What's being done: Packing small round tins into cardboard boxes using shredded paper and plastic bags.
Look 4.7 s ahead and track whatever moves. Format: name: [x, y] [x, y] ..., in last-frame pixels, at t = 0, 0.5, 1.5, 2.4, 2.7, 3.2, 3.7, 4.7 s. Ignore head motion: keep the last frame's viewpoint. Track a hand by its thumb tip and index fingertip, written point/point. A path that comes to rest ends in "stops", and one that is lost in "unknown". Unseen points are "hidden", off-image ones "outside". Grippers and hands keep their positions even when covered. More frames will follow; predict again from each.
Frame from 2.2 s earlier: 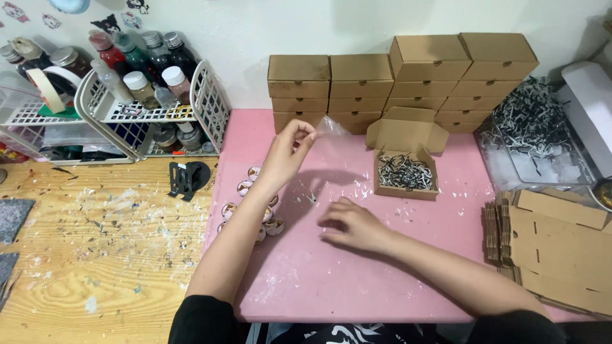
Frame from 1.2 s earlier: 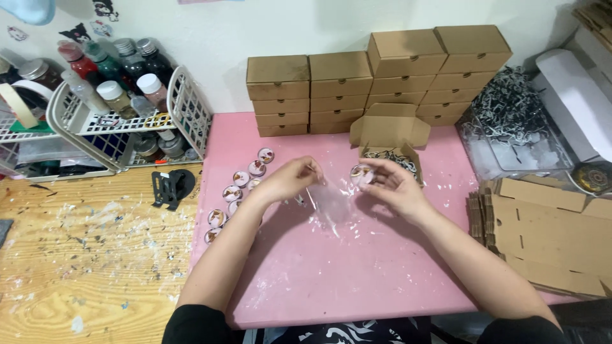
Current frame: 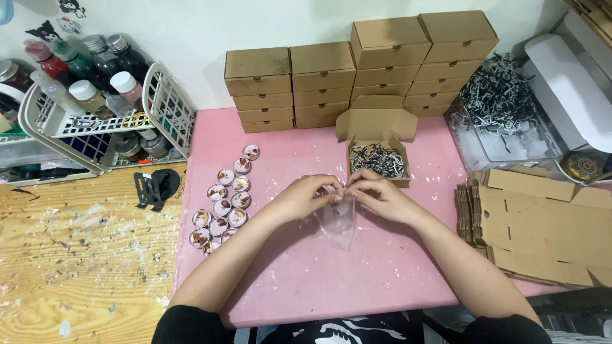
clear plastic bag: [337, 220] [352, 205] [381, 153] [381, 151] [387, 154] [387, 154] [387, 154] hidden
small round pink tin: [339, 201] [343, 193] [371, 157] [381, 155] [382, 157] [382, 157] [382, 157] hidden
left hand: [336, 199]/[340, 196] [336, 179]/[335, 175] [350, 151]/[349, 146] [372, 183]/[345, 136] [368, 190]/[350, 142] [373, 193]/[356, 144] [368, 179]/[346, 137] [361, 166]/[338, 139]
right hand: [353, 196]/[345, 193] [358, 193]/[351, 184] [404, 153]/[414, 140] [390, 164]/[388, 150] [406, 153]/[401, 146] [411, 149]/[429, 133] [391, 163]/[398, 145] [384, 164]/[394, 137]

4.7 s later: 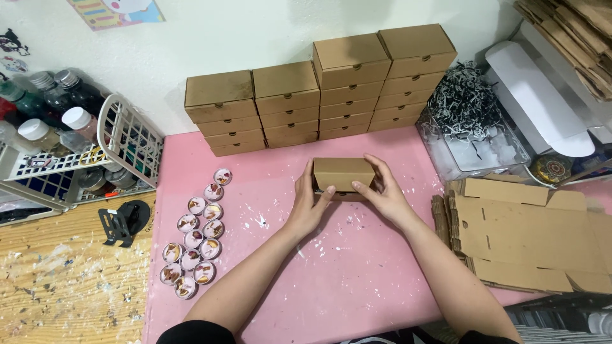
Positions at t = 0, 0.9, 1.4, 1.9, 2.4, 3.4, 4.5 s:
small cardboard box: [343, 178] [342, 178] [341, 177] [340, 170] [337, 169] [294, 70] [292, 74]
foldable cardboard box: [532, 234] [532, 234] [532, 234] [532, 234] [532, 234] [532, 234] [550, 242]
left hand: [333, 188]/[308, 161] [322, 183]/[317, 165] [320, 186]/[310, 159] [317, 187]/[305, 153] [343, 194]/[301, 149] [297, 89]/[257, 60] [441, 239]/[449, 211]
right hand: [356, 185]/[364, 156] [364, 179]/[360, 162] [362, 182]/[373, 150] [365, 177]/[369, 153] [371, 170]/[366, 157] [365, 85]/[373, 54] [448, 200]/[460, 207]

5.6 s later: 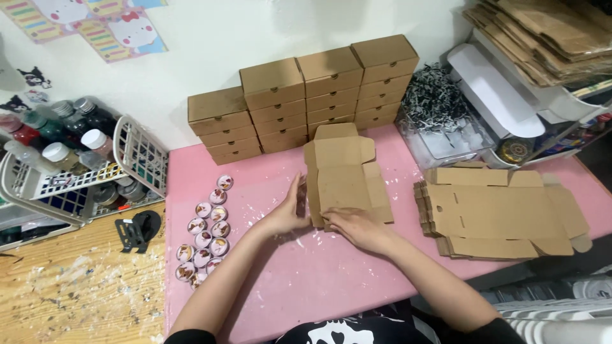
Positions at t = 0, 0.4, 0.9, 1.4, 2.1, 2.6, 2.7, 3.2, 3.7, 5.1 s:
foldable cardboard box: [344, 179] [331, 177] [327, 190] [326, 190] [330, 195] [330, 188] [331, 189] [329, 187] [329, 188] [336, 183]
left hand: [314, 216]/[293, 169] [320, 223]/[306, 179] [317, 215]/[300, 180] [317, 216]/[308, 183] [315, 262]/[318, 188] [322, 230]/[311, 185] [321, 220]/[308, 183] [319, 216]/[311, 212] [319, 214]/[312, 218] [326, 206]/[325, 190]
right hand: [331, 229]/[326, 217] [320, 236]/[321, 226] [354, 198]/[352, 188] [351, 215]/[349, 173] [341, 224]/[338, 187] [347, 200]/[339, 185] [359, 185]/[339, 183] [341, 224]/[346, 213] [339, 225]/[347, 220] [431, 120]/[434, 112]

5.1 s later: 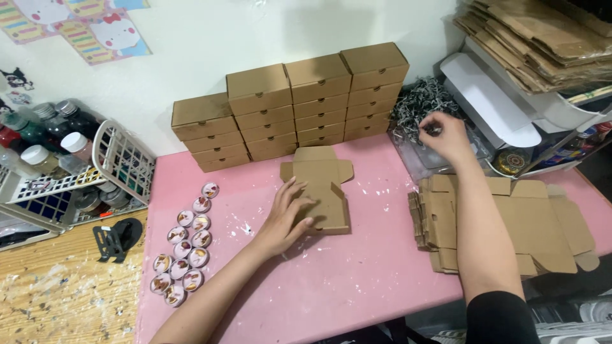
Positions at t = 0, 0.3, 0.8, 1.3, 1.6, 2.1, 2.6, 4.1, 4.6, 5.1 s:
bunch of black and white shredded paper: hidden hidden [420, 131] [421, 129] [421, 122] [365, 112] [294, 157] [306, 213] [313, 222] [321, 221]
left hand: [313, 220]/[312, 203] [375, 181]/[378, 164] [404, 142]/[401, 116] [411, 133]/[414, 120] [412, 123]/[411, 114] [350, 107]/[357, 114] [287, 150]/[294, 156] [295, 211]/[304, 188] [299, 219]/[303, 212] [310, 218]/[313, 219]
right hand: [422, 133]/[424, 126] [436, 128]/[442, 121] [418, 141]/[418, 124] [418, 145]/[423, 120] [420, 143]/[430, 113] [431, 138]/[436, 131] [404, 149]/[409, 116] [321, 215]/[317, 208] [336, 221]/[337, 223] [336, 216]/[324, 210]

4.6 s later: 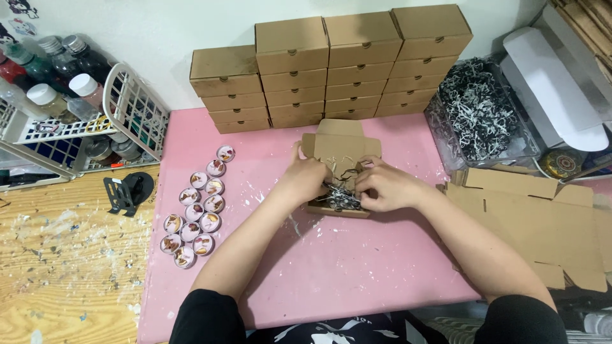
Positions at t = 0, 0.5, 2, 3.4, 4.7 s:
bunch of black and white shredded paper: [339, 196] [348, 196] [355, 187] [332, 199] [332, 199]
clear plastic bag: hidden hidden [462, 130] [340, 169] [341, 167]
left hand: [322, 191]/[327, 184] [333, 191]/[336, 192] [347, 202]/[348, 188] [342, 158]/[341, 141] [333, 160]/[329, 157]
right hand: [363, 198]/[363, 200] [365, 193]/[351, 185] [459, 131]/[462, 126] [360, 172]/[362, 151] [351, 195]/[346, 188]

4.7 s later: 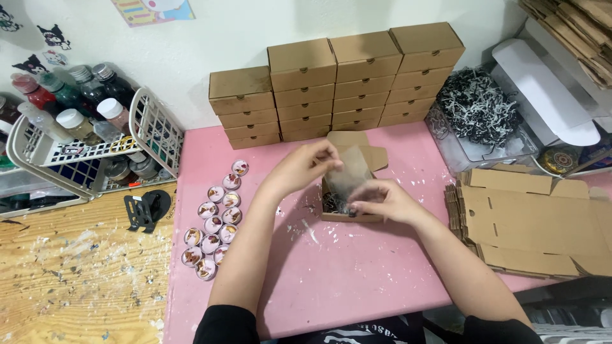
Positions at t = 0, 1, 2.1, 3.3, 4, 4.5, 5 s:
clear plastic bag: [348, 174] [250, 125] [305, 180] [345, 208] [348, 171] [346, 155] [345, 154]
small round pink tin: [239, 168] [239, 168] [348, 168] [347, 173] [346, 184] [351, 160] [352, 160]
left hand: [341, 167]/[336, 164] [239, 131]/[230, 129] [290, 160]/[290, 160] [339, 187]/[346, 184] [338, 166]/[342, 161] [330, 153]/[326, 149] [323, 147]/[322, 148]
right hand: [358, 200]/[353, 194] [265, 184]/[255, 156] [353, 182]/[347, 154] [358, 176]/[352, 165] [358, 185]/[351, 171] [369, 160]/[367, 152] [375, 154]/[389, 141]

